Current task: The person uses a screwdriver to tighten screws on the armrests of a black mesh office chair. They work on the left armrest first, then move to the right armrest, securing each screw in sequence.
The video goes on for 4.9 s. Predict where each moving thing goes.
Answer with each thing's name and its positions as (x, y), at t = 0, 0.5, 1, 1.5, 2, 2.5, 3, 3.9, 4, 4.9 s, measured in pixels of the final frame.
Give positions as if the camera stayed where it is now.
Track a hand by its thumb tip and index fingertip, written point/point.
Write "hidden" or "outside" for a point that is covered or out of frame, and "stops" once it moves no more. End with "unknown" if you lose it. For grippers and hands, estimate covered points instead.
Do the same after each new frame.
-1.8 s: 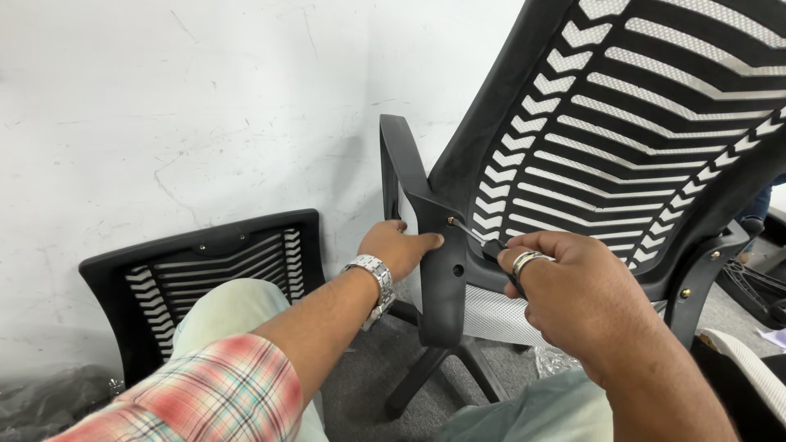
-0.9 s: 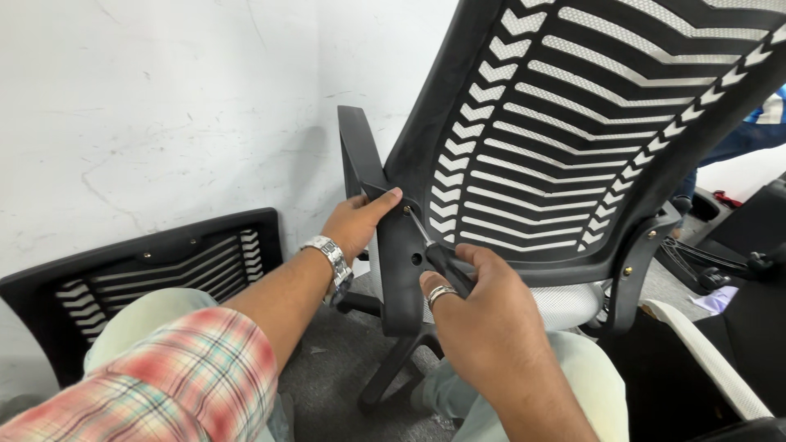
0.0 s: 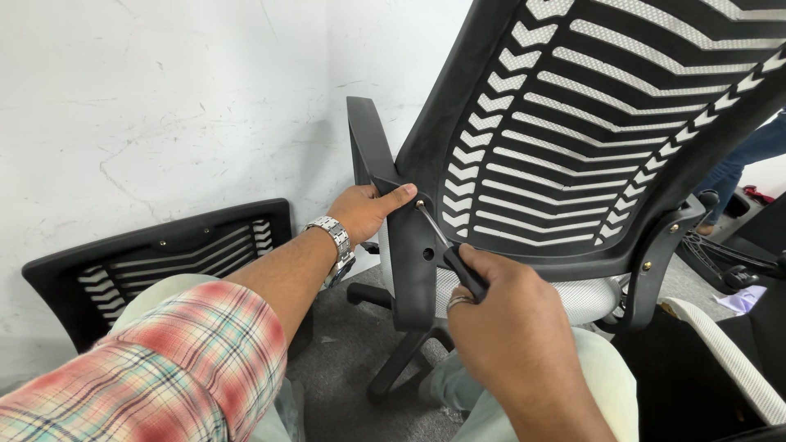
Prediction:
right hand: (459, 293)/(468, 252) (495, 270)/(476, 273) (474, 283)/(480, 258) (480, 289)/(494, 280) (460, 284)/(453, 265) (457, 281)/(475, 267) (454, 280)/(472, 280) (449, 270)/(473, 283) (451, 273)/(480, 284) (459, 278)/(489, 280)

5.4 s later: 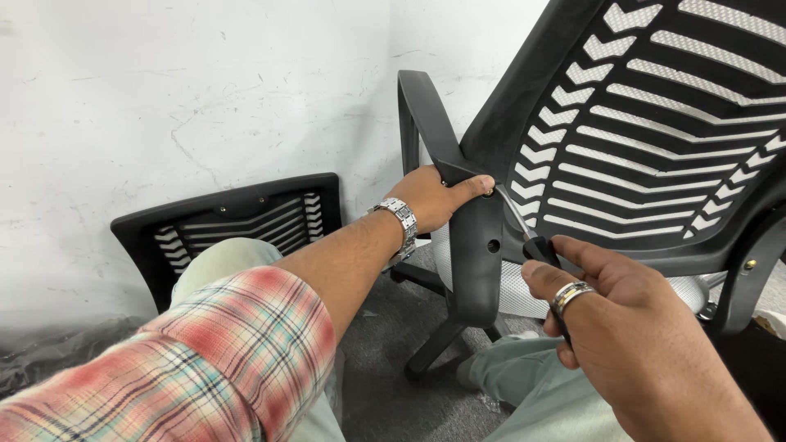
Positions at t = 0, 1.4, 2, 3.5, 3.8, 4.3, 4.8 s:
black-handled screwdriver: (538, 252) (552, 272) (564, 267) (561, 270) stops
right hand: (539, 279)/(562, 269) (578, 290)/(567, 265) (598, 291)/(584, 272) (598, 274)/(575, 273) (571, 311)/(570, 274) (583, 271)/(568, 266) (582, 287)/(574, 287)

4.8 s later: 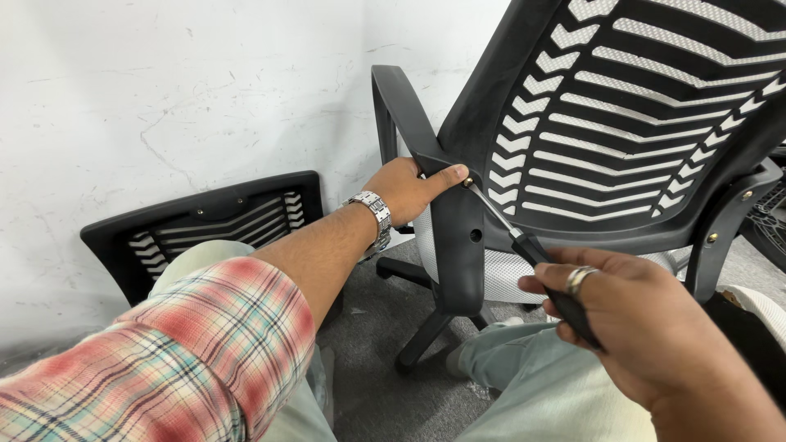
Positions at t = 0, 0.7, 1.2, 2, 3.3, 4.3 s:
right hand: (557, 269)/(551, 269) (531, 283)/(538, 264) (527, 280)/(529, 249) (540, 278)/(543, 254) (557, 256)/(544, 257) (575, 257)/(560, 258)

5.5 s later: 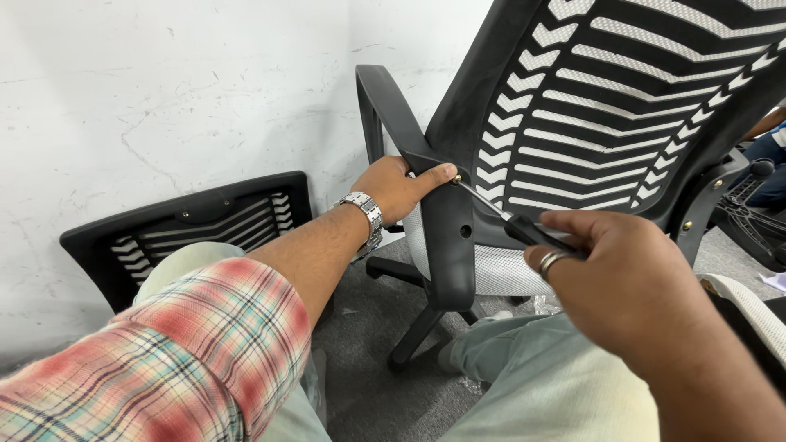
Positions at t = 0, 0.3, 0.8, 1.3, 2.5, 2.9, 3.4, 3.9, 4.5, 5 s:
right hand: (535, 260)/(548, 238) (564, 245)/(545, 255) (535, 264)/(529, 246) (550, 253)/(535, 248) (555, 234)/(540, 225) (540, 269)/(530, 235) (543, 235)/(522, 223) (550, 214)/(527, 209) (538, 262)/(544, 232) (547, 259)/(544, 239)

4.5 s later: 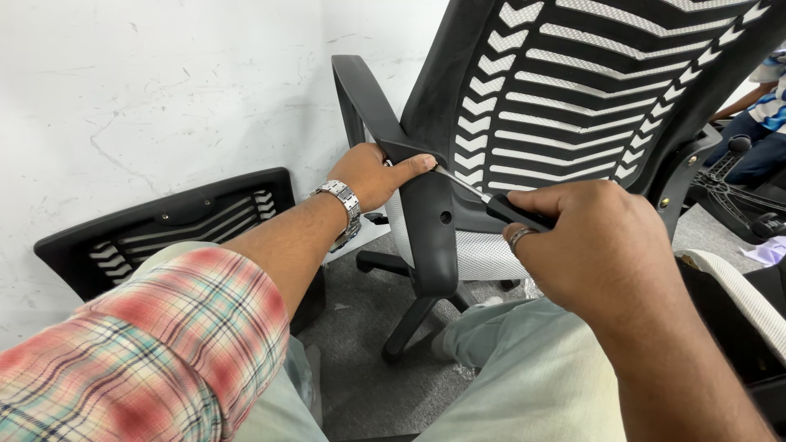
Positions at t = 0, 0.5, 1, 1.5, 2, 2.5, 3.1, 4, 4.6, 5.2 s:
black-handled screwdriver: (505, 210) (502, 217) (492, 221) (500, 222) (499, 215) (499, 221) (505, 224) (512, 217) (513, 217) (507, 213)
right hand: (516, 243)/(521, 214) (525, 240)/(522, 220) (507, 231)/(491, 226) (528, 223)/(512, 217) (507, 256)/(508, 207) (515, 250)/(508, 221) (538, 217)/(517, 242) (557, 236)/(534, 228) (533, 253)/(535, 224) (548, 240)/(528, 227)

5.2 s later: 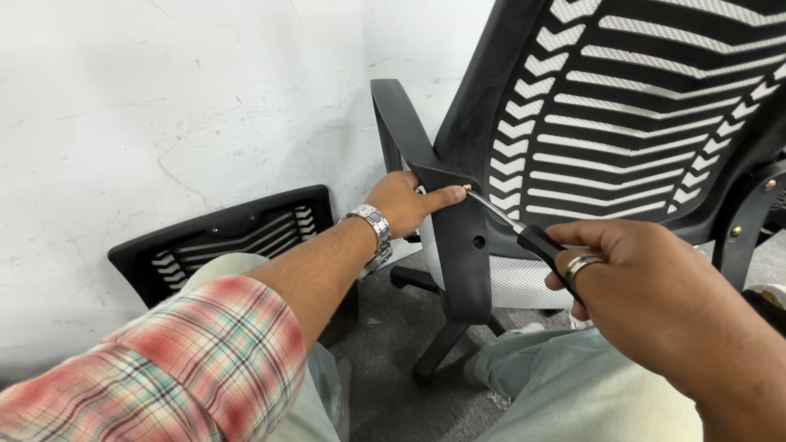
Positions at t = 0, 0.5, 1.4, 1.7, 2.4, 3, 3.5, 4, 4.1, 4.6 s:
left hand: (463, 194)/(436, 195) (461, 197)/(437, 197) (462, 196)/(435, 196) (459, 195)/(438, 193) (462, 195)/(439, 195) (463, 196)/(442, 193) (464, 196)/(445, 193) (468, 189)/(449, 186) (465, 190)/(417, 182) (468, 180)/(463, 190)
right hand: (579, 274)/(559, 257) (561, 279)/(577, 252) (566, 264)/(539, 258) (567, 265)/(552, 263) (576, 250)/(555, 252) (556, 251)/(545, 235) (558, 248)/(553, 244) (578, 241)/(571, 228) (587, 234)/(568, 239) (578, 222)/(555, 228)

